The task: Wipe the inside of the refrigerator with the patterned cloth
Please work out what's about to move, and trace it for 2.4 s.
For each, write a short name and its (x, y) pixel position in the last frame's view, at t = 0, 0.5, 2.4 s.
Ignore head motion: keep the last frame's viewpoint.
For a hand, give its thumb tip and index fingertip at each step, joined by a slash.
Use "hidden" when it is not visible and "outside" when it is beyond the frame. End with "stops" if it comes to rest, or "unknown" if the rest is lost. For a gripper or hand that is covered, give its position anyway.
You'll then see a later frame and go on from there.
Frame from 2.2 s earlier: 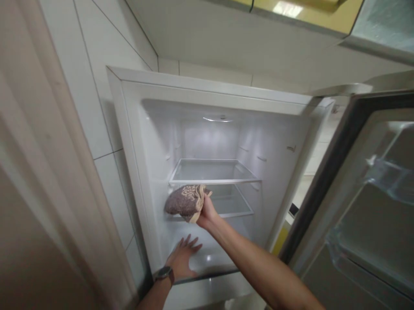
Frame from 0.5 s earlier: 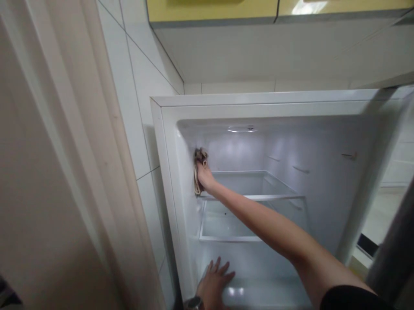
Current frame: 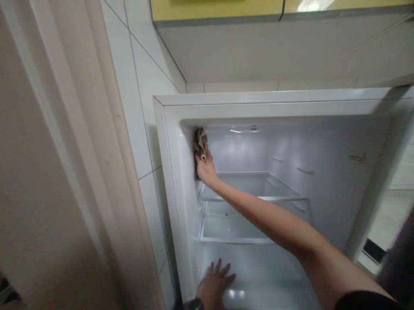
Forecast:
brown and beige patterned cloth: (201, 148) (245, 154) (215, 143)
left hand: (231, 309)/(236, 277) (232, 309)/(237, 276) (228, 298)/(236, 278)
right hand: (197, 154)/(196, 143) (248, 153)/(249, 145) (213, 153)/(209, 148)

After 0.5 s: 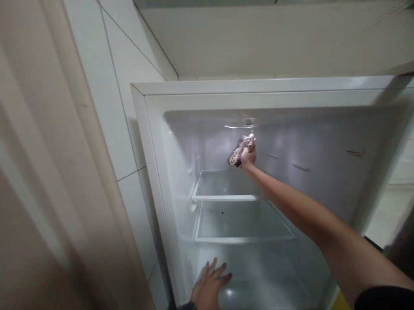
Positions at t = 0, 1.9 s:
brown and beige patterned cloth: (241, 151) (210, 140)
left hand: (228, 309)/(233, 276) (224, 298)/(232, 277)
right hand: (243, 150)/(245, 141) (208, 150)/(203, 145)

